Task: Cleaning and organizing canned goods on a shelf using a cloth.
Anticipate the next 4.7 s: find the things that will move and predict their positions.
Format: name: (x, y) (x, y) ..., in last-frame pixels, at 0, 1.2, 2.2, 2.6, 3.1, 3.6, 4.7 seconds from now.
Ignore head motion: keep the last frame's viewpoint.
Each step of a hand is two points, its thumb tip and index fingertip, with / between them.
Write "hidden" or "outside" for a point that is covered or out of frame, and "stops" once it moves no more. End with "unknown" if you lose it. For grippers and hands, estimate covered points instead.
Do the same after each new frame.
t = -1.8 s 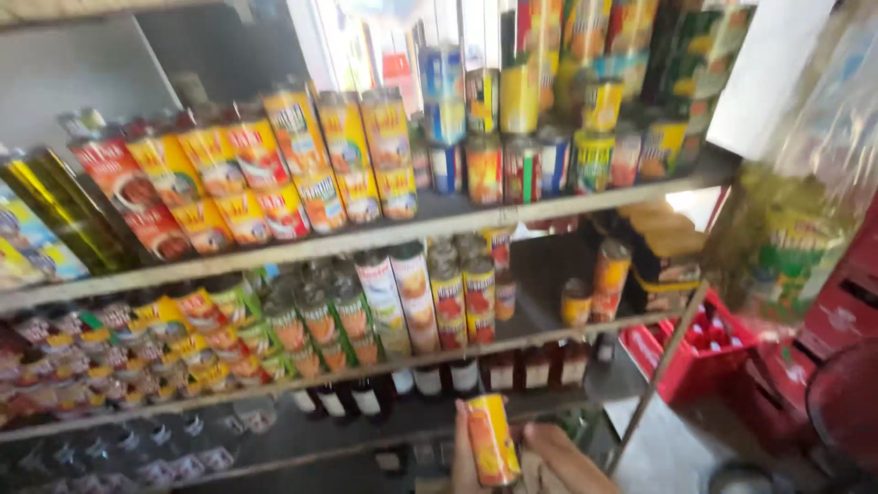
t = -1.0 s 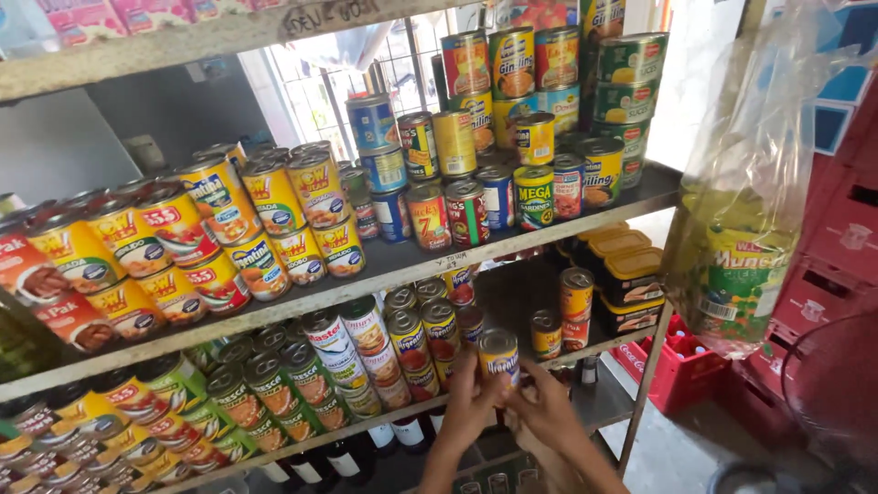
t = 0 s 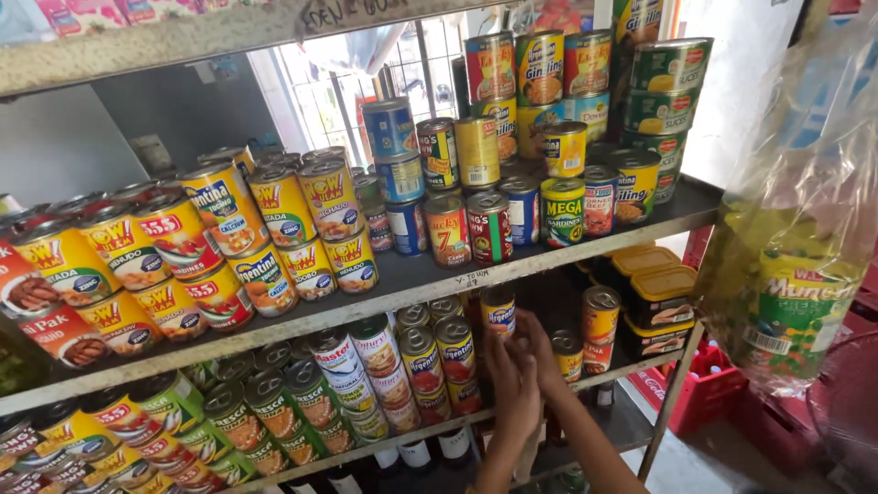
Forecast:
beige cleaning cloth: (528, 446) (542, 440) (538, 432) outside outside outside outside
yellow Argentina can: (499, 314) (488, 322) (482, 318) (492, 326) stops
left hand: (531, 357)/(496, 329) (514, 350)/(487, 328) (515, 362)/(488, 341) outside outside outside outside
right hand: (503, 340)/(506, 310) (495, 352)/(503, 323) (499, 360)/(504, 333) (521, 490)/outside outside outside outside

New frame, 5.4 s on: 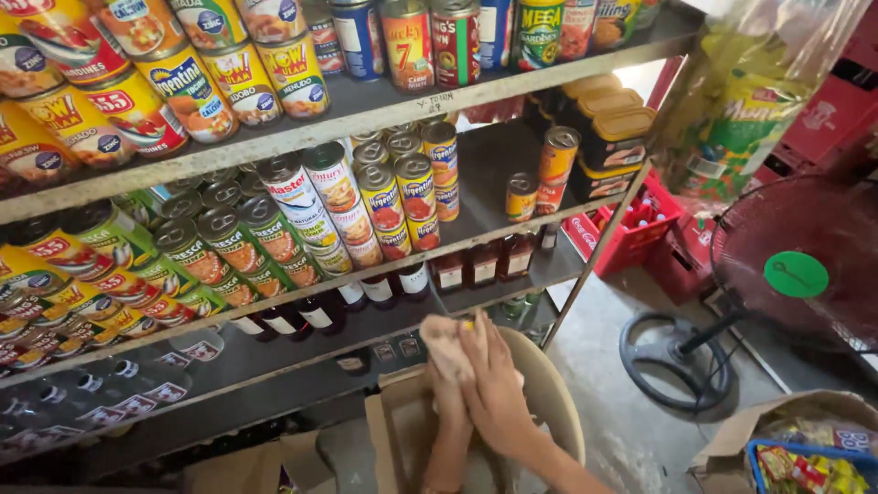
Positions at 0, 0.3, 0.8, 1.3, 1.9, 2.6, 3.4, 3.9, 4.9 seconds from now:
beige cleaning cloth: (447, 351) (475, 332) (479, 331) (468, 335) (483, 367) (492, 356) (467, 367) (472, 385) (436, 337)
yellow Argentina can: (468, 333) (456, 353) (456, 363) (447, 371) (460, 370) (461, 380) (457, 386) (459, 389) (447, 394)
left hand: (444, 342)/(461, 336) (436, 337)/(450, 328) (427, 341)/(438, 333) (419, 348)/(437, 346) (426, 352)/(451, 353) (486, 393)/(466, 357) (482, 397)/(459, 361) (473, 399)/(455, 365) (400, 375)/(434, 361)
right hand: (461, 372)/(469, 323) (482, 330)/(474, 338) (480, 345)/(471, 332) (474, 351)/(471, 335) (494, 332)/(471, 341) (508, 320)/(488, 341) (455, 371)/(460, 330) (455, 376)/(472, 325) (452, 354)/(442, 339)

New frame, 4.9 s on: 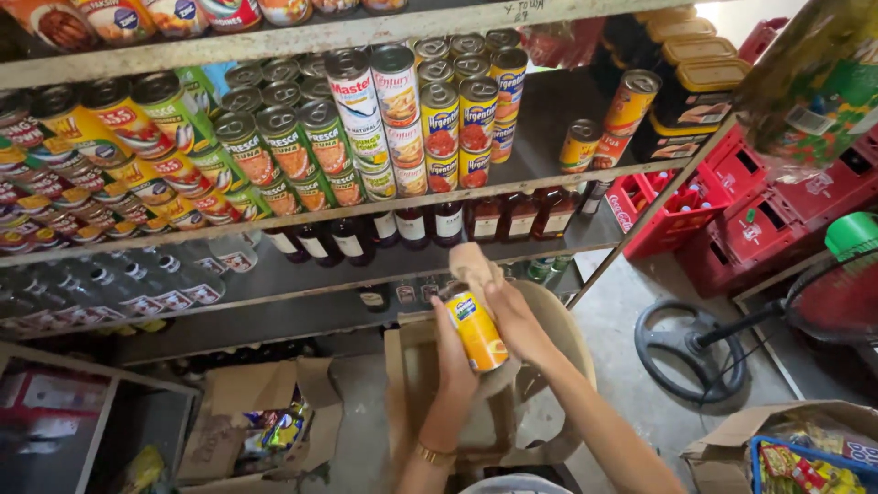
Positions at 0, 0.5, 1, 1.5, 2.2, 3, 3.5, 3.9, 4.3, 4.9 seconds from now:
beige cleaning cloth: (475, 272) (478, 303) (484, 277) (485, 273) (523, 304) (540, 241) (540, 243) (543, 247) (534, 250) (485, 355)
yellow Argentina can: (475, 329) (480, 340) (480, 327) (481, 331) (508, 246) (512, 149) (506, 151) (508, 150) (514, 169) (514, 169)
left hand: (432, 304)/(465, 298) (453, 304)/(470, 291) (447, 295)/(472, 290) (444, 297)/(475, 294) (528, 242)/(515, 229) (515, 183)/(500, 146) (519, 185)/(496, 156) (521, 185)/(498, 154) (512, 191)/(496, 166) (433, 340)/(434, 338)
right hand: (489, 289)/(479, 276) (494, 304)/(489, 266) (502, 286)/(493, 256) (501, 275)/(496, 291) (520, 281)/(519, 253) (509, 170)/(527, 145) (519, 182)/(522, 153) (520, 181)/(528, 151) (519, 191)/(527, 169) (477, 321)/(474, 325)

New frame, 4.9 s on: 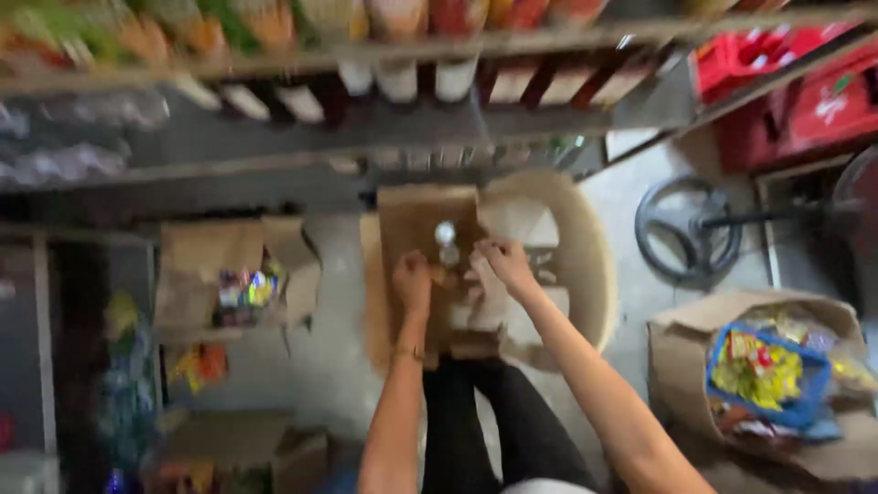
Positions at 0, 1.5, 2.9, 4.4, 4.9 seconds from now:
beige cleaning cloth: (487, 288) (522, 316) (607, 439) (501, 469) (552, 399)
yellow Argentina can: hidden (494, 286) (566, 412) (500, 267) (506, 370)
left hand: (420, 257)/(421, 252) (499, 315)/(500, 275) (593, 443)/(594, 384) (504, 295)/(497, 278) (523, 361)/(489, 317)
right hand: (482, 244)/(477, 246) (511, 295)/(514, 257) (581, 409)/(590, 390) (578, 484)/(580, 463) (584, 415)/(586, 348)

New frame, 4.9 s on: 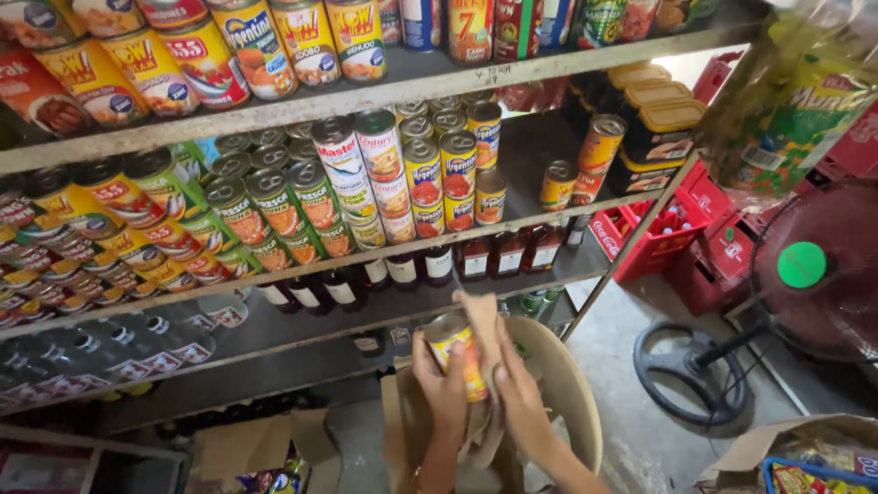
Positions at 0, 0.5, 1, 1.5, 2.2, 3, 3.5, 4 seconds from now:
beige cleaning cloth: (484, 364) (472, 317) (453, 289) (456, 297) (458, 297) (474, 318) (481, 330) (455, 384)
left hand: (463, 344)/(442, 327) (420, 334)/(452, 325) (434, 334)/(462, 322) (430, 331)/(451, 322) (445, 334)/(455, 335) (447, 327)/(453, 323) (413, 339)/(443, 330) (434, 369)/(453, 355)
right hand: (501, 365)/(497, 330) (480, 321)/(468, 301) (473, 306)/(467, 277) (477, 314)/(475, 283) (474, 307)/(459, 292) (483, 339)/(471, 321) (498, 326)/(497, 305) (479, 402)/(463, 391)

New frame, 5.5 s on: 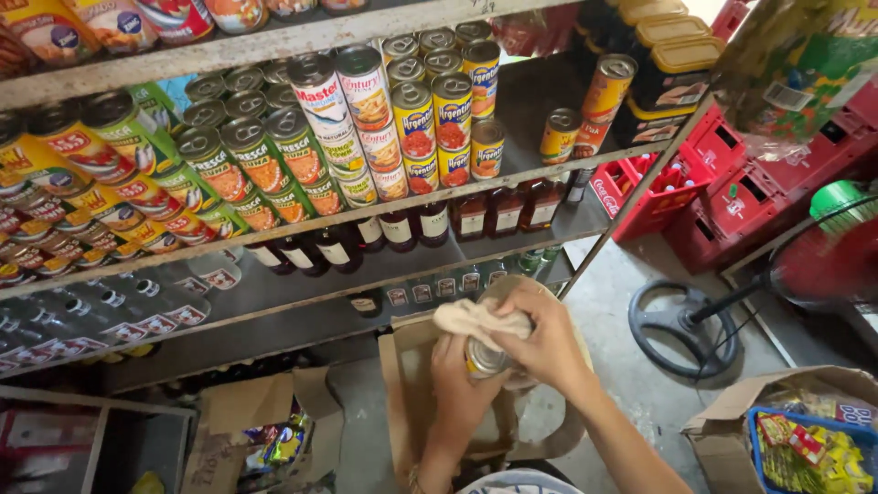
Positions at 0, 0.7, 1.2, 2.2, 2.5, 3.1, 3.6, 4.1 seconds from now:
beige cleaning cloth: (480, 324) (507, 307) (461, 295) (493, 325) (517, 322) (552, 219) (533, 218) (544, 222)
yellow Argentina can: (484, 357) (462, 352) (463, 348) (446, 310) (485, 274) (513, 103) (505, 100) (505, 101)
left hand: (510, 363)/(485, 320) (450, 336)/(451, 318) (438, 323)/(462, 316) (419, 294)/(444, 293) (467, 255)/(468, 241) (506, 151)/(501, 122) (509, 153)/(488, 117) (493, 175)/(486, 138)
right hand: (493, 337)/(503, 319) (517, 298)/(514, 290) (472, 300)/(468, 270) (492, 307)/(481, 302) (493, 307)/(496, 275) (512, 137)/(528, 105) (500, 132)/(518, 108) (502, 134)/(516, 117)

